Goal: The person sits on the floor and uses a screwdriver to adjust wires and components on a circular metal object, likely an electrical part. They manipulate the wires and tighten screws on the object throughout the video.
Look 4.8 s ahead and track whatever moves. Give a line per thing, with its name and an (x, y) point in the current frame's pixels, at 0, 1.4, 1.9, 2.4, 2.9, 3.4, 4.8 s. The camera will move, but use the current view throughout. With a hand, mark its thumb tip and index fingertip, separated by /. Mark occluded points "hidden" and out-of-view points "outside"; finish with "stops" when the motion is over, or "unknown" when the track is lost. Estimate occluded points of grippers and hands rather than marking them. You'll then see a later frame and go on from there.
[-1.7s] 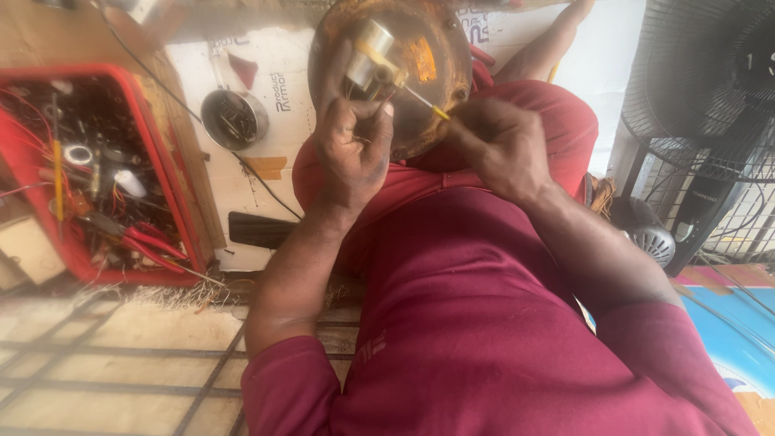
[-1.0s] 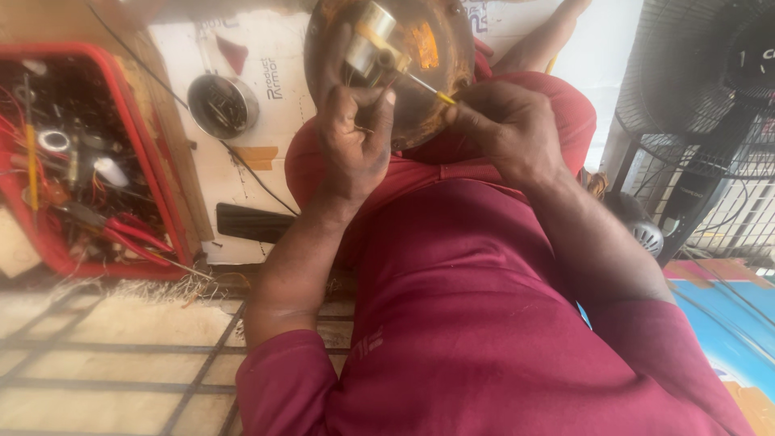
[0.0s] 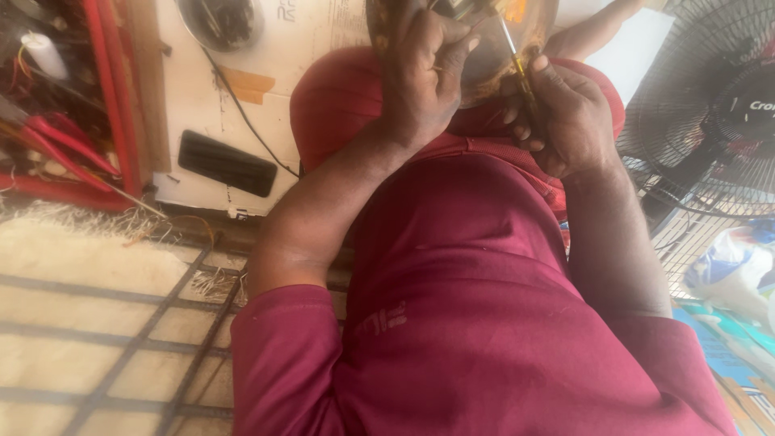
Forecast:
rusty round fan motor with capacitor: (466, 27) (467, 21) (468, 22) (465, 22) (465, 24) (469, 15) outside
small yellow-handled screwdriver: (519, 68) (519, 64) (520, 64) (521, 64) (516, 63) (518, 58) outside
left hand: (475, 30)/(458, 39) (481, 25)/(463, 36) (480, 25)/(462, 36) (478, 24)/(461, 37) (476, 23)/(456, 39) (486, 16)/(469, 23) outside
right hand: (543, 56)/(510, 86) (548, 60)/(516, 87) (532, 68)/(520, 73) (548, 63)/(524, 85) (527, 66)/(513, 75) (535, 63)/(523, 72) outside

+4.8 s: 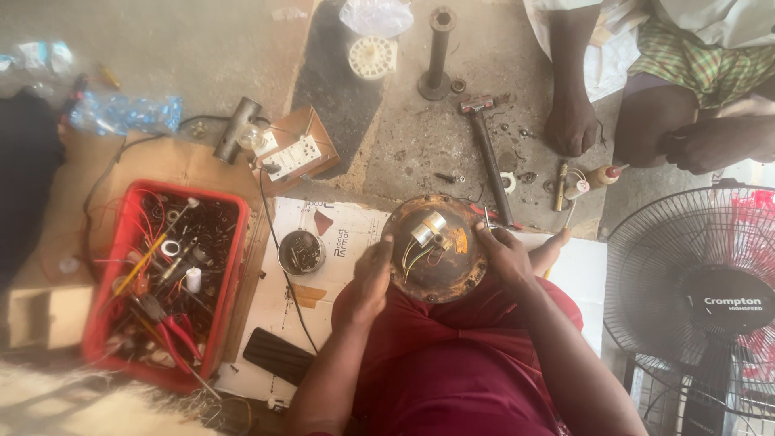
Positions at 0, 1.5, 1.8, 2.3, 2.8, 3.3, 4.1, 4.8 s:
rusty round fan motor with capacitor: (435, 248) (448, 311) (455, 336) (461, 335) (455, 340) stops
small yellow-handled screwdriver: (489, 226) (522, 274) (519, 308) (523, 319) (502, 327) (490, 335) (488, 333) (481, 326)
left hand: (387, 237)/(394, 240) (386, 291)/(400, 271) (404, 315)/(409, 310) (421, 317)/(412, 302) (451, 324)/(446, 317) (449, 323)/(447, 322) (448, 323)/(443, 326) (445, 320)/(440, 322)
right hand: (482, 226)/(482, 231) (498, 276)/(493, 281) (498, 314)/(493, 311) (511, 317)/(513, 334) (510, 341)/(510, 327) (497, 348)/(495, 331) (494, 347)/(493, 331) (490, 328)/(492, 329)

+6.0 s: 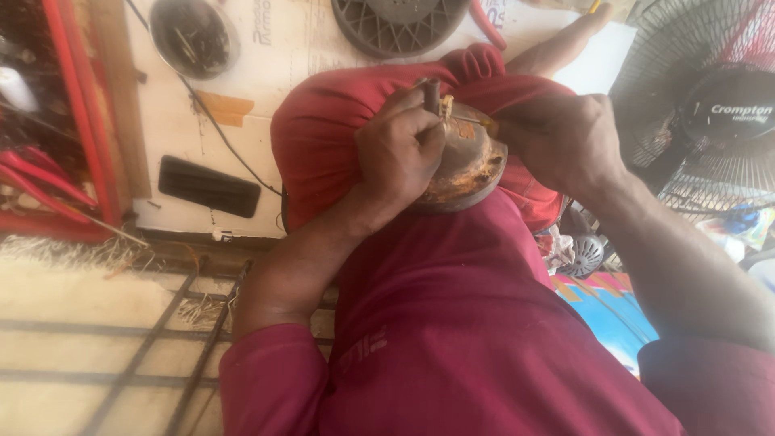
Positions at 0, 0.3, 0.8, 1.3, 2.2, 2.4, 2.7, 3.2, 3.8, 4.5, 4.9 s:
right hand: (496, 134)/(500, 120) (489, 145)/(491, 116) (491, 128)/(471, 108) (492, 128)/(490, 111) (492, 131)/(492, 116) (492, 128)/(491, 116) (488, 120)/(481, 118) (492, 127)/(493, 113) (490, 137)/(483, 104) (493, 129)/(492, 117) (489, 140)/(481, 120)

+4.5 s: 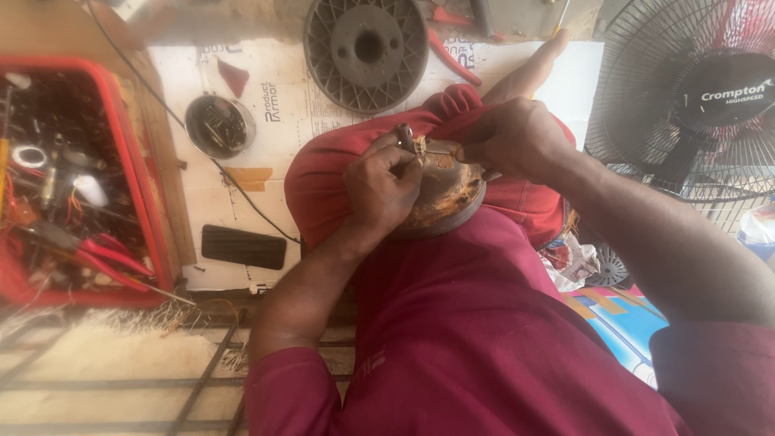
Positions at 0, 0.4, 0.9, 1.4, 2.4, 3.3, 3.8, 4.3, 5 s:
small yellow-handled screwdriver: (461, 155) (459, 157) (461, 158) (462, 152) (469, 133) (461, 157) (467, 163) (449, 154) (440, 142)
left hand: (415, 157)/(412, 160) (417, 159)/(414, 160) (414, 161)/(411, 164) (414, 164)/(410, 166) (368, 196)/(344, 144) (397, 166)/(399, 151) (419, 171)/(425, 162) (415, 173)/(421, 149) (422, 168)/(423, 144)
right hand: (470, 154)/(469, 144) (469, 164)/(461, 149) (470, 159)/(468, 145) (471, 158)/(469, 151) (446, 169)/(448, 154) (437, 171)/(434, 161) (441, 173)/(440, 159) (432, 170)/(424, 154) (431, 154)/(437, 153)

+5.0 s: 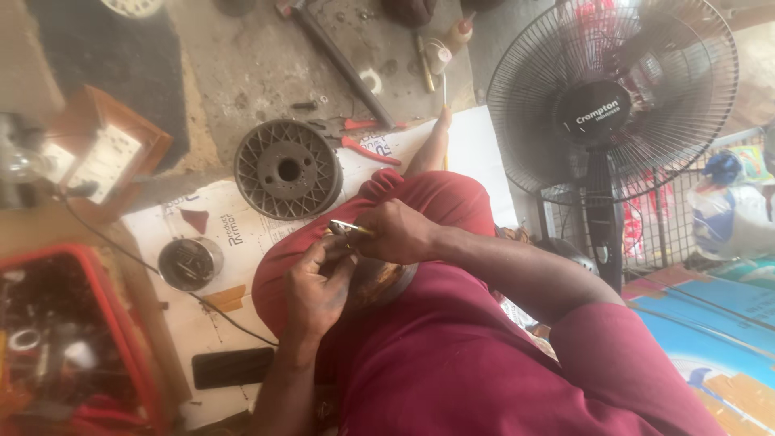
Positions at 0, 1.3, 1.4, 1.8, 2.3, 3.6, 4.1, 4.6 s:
small yellow-handled screwdriver: (362, 231) (378, 242) (377, 243) (385, 208) (392, 255) (396, 223) (422, 181) (384, 219)
left hand: (353, 258)/(348, 238) (359, 251)/(360, 234) (361, 251)/(364, 240) (358, 250)/(362, 243) stops
right hand: (358, 244)/(363, 240) (370, 251)/(365, 240) (370, 253)/(366, 241) (379, 242)/(383, 245) (378, 254)/(355, 246) (383, 247)/(384, 248) (394, 184)/(398, 195) (364, 235)/(366, 235)

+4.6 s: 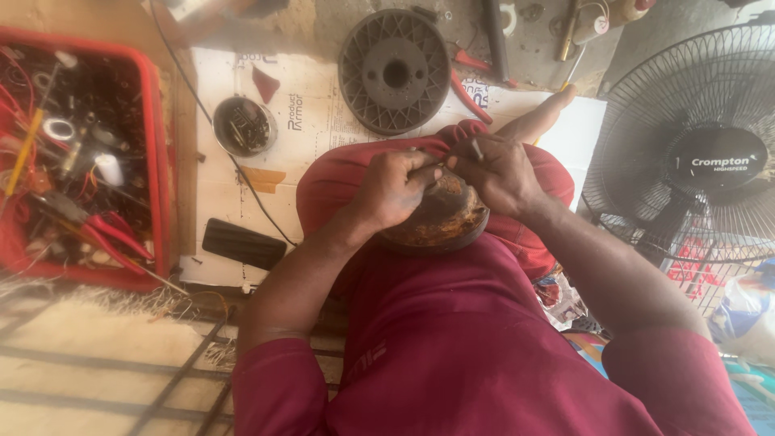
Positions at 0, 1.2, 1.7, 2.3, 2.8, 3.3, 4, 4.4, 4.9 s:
rusty round fan motor with capacitor: (435, 206) (443, 202) (444, 203) (451, 204) stops
small yellow-handled screwdriver: (480, 155) (416, 170) hidden hidden hidden (492, 95) (477, 106) stops
red-handled wire stripper: hidden hidden hidden hidden hidden (121, 250) (132, 153) (478, 101) (548, 95)
left hand: (439, 169)/(441, 172) (436, 159)/(442, 157) (428, 171)/(426, 153) (290, 149)/(278, 136) (140, 209)/(95, 214) (70, 256)/(41, 268) (119, 190)/(109, 173) (395, 100)/(410, 82) (481, 120)/(486, 131)
right hand: (452, 163)/(453, 164) (437, 143)/(434, 149) (425, 148)/(429, 147) (461, 132)/(465, 132) (452, 128)/(456, 133) (467, 117)/(468, 102) (505, 89)/(511, 60) (492, 109)/(460, 86) (539, 119)/(518, 82)

